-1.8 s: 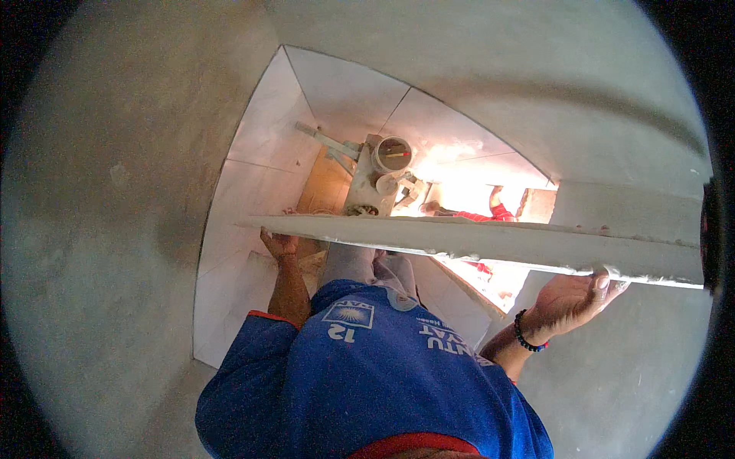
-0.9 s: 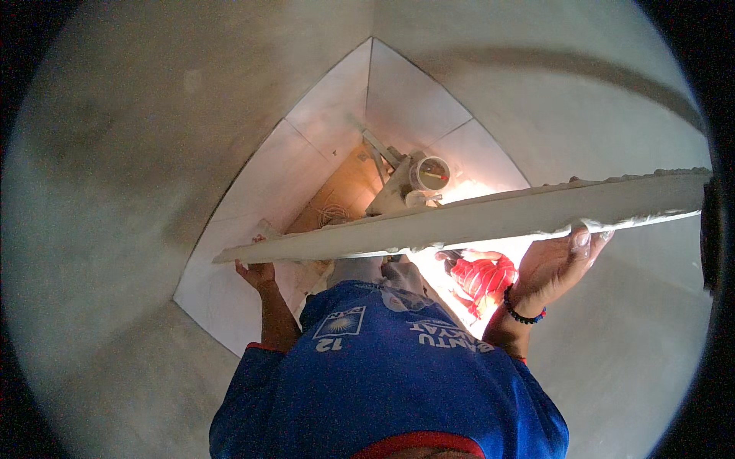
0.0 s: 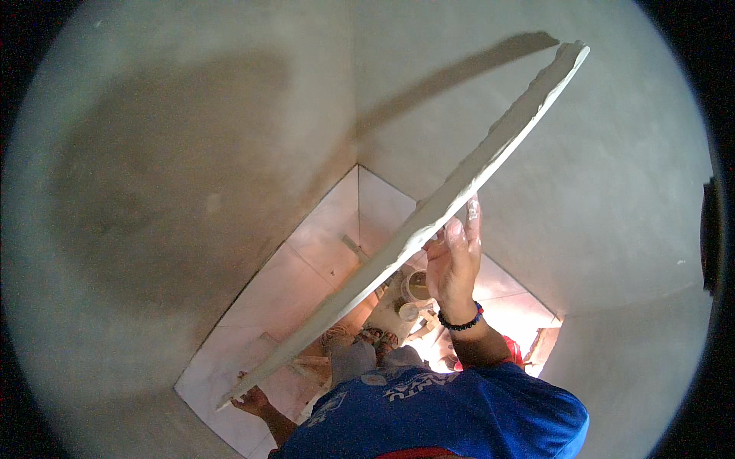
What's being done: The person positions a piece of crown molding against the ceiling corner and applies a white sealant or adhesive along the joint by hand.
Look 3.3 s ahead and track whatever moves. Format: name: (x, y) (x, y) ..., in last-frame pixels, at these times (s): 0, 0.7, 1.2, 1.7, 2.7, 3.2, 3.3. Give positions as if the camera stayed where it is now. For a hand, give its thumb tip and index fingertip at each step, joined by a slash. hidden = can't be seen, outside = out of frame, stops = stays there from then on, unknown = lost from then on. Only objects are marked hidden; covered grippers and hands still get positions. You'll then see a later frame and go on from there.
long white crown molding: (379, 266) (350, 278) (309, 356) (282, 393) (230, 340) (192, 373) (196, 385)
left hand: (230, 395)/(234, 381) (229, 429)/(226, 412) (240, 458)/(231, 441) outside/(221, 445) outside outside outside
right hand: (449, 221)/(467, 189) (457, 186)/(439, 166) (488, 152)/(454, 154) (512, 109)/(458, 103) (456, 62)/(396, 17) (403, 39)/outside (378, 68)/(409, 1)

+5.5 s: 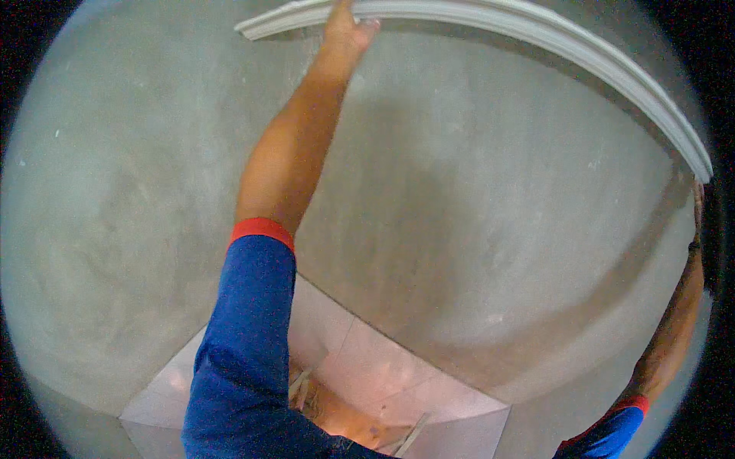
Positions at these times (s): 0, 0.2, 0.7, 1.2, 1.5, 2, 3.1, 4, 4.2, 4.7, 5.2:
long white crown molding: (557, 34) (555, 33) (597, 40) (592, 23) (607, 27) (605, 27) outside (575, 1) outside (600, 20) (595, 12)
left hand: outside/(348, 3) outside outside outside outside outside outside outside outside outside outside

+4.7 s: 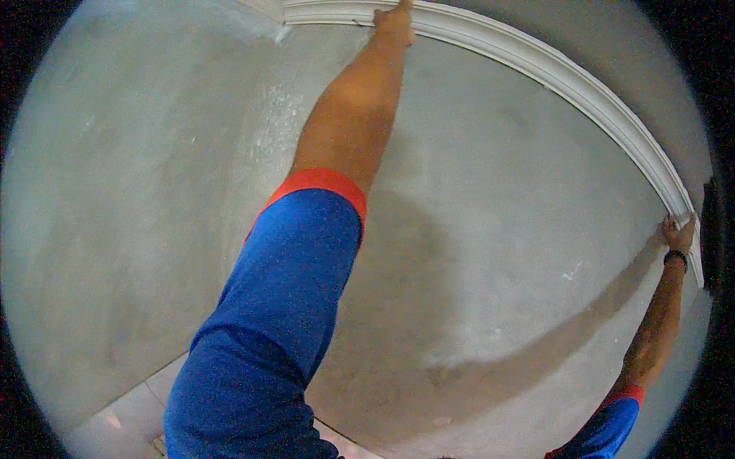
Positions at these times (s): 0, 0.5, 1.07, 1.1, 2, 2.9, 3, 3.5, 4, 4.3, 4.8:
long white crown molding: (566, 78) (561, 69) (562, 72) (560, 72) (580, 87) (552, 59) (544, 73) (558, 63) (567, 81) (556, 69) (545, 66)
left hand: outside/(384, 16) outside/(359, 1) outside outside (433, 15)/(393, 2) outside (387, 9)/outside outside outside outside outside
right hand: (676, 211)/(686, 207) (673, 202)/(682, 196) (659, 211)/(670, 200) (657, 208)/(667, 197) (671, 220)/(679, 208) (646, 193)/(654, 192) (633, 188)/(641, 181) (653, 190)/(659, 180) (656, 209)/(660, 199) (650, 198)/(657, 193) (634, 187)/(646, 186)

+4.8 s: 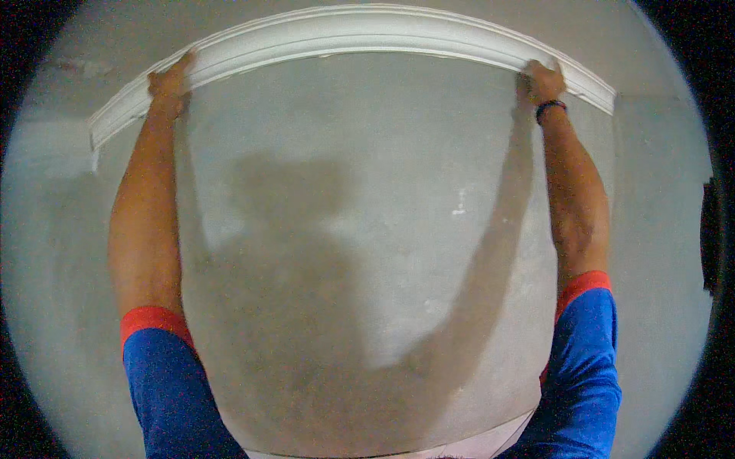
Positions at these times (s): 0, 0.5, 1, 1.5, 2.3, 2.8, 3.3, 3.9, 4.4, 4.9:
long white crown molding: (358, 29) (369, 38) (360, 26) (378, 29) (362, 32) (371, 29) (368, 28) (361, 20) (355, 19) (341, 20)
left hand: (197, 56)/(162, 65) (212, 76)/(187, 78) (184, 78)/(166, 64) (216, 59)/(194, 61) (221, 46)/(178, 77) (225, 41)/(173, 68) (265, 30)/(209, 50) (187, 78)/(164, 76) (168, 76)/(147, 61) (165, 80)/(141, 66)
right hand: (524, 72)/(536, 62) (533, 77)/(537, 68) (532, 67)/(552, 49) (545, 65)/(572, 59) (400, 43)/(397, 15) (403, 50)/(410, 15) (381, 41)/(396, 12) (408, 31)/(424, 9) unknown

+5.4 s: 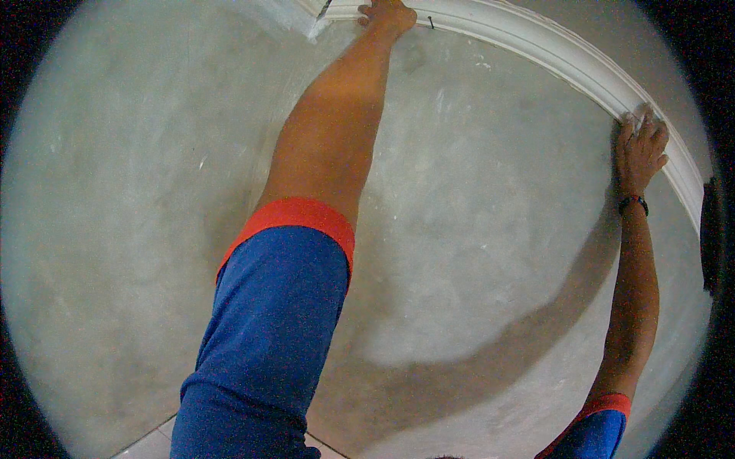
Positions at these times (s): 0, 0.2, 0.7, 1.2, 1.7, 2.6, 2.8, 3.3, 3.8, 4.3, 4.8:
long white crown molding: (597, 75) (601, 81) (599, 76) (599, 78) (599, 78) (621, 99) (619, 98) (638, 112) (649, 124) (652, 138) (667, 151)
left hand: (403, 11)/outside (407, 13)/outside (394, 9)/outside (388, 13)/outside (395, 7)/outside (509, 46)/(505, 6) (504, 46)/(498, 5) (554, 73)/(549, 22) (627, 118)/(613, 64) (621, 124)/(613, 72) (627, 127)/(621, 78)
right hand: (627, 115)/(649, 106) (630, 119)/(651, 109) (629, 118)/(651, 109) (629, 120)/(650, 110) (628, 120)/(650, 111) (626, 118)/(650, 109) (626, 117)/(649, 105) (627, 115)/(653, 106) (663, 158)/(677, 145) unknown

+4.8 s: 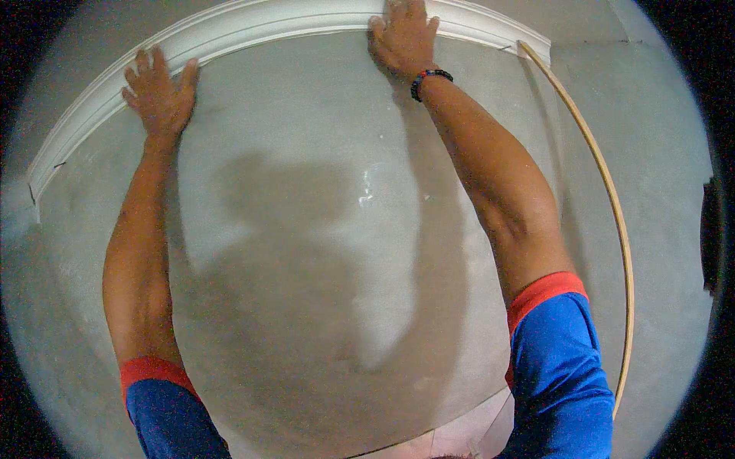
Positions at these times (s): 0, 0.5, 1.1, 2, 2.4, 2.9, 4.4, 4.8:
long white crown molding: (247, 24) (273, 16) (276, 21) (291, 15) (280, 12) (271, 13) (245, 16) (239, 25)
left hand: (197, 62)/(161, 43) (263, 32)/(202, 19) (254, 41)/(198, 27) (253, 39)/(194, 27) (260, 34)/(201, 23) (261, 33)/(200, 24) unknown
right hand: (376, 18)/outside (488, 28)/(504, 14) (496, 47)/(496, 51) (518, 43)/(522, 34) (505, 35)/(505, 33) (506, 27)/(509, 28) (377, 23)/outside (337, 24)/outside

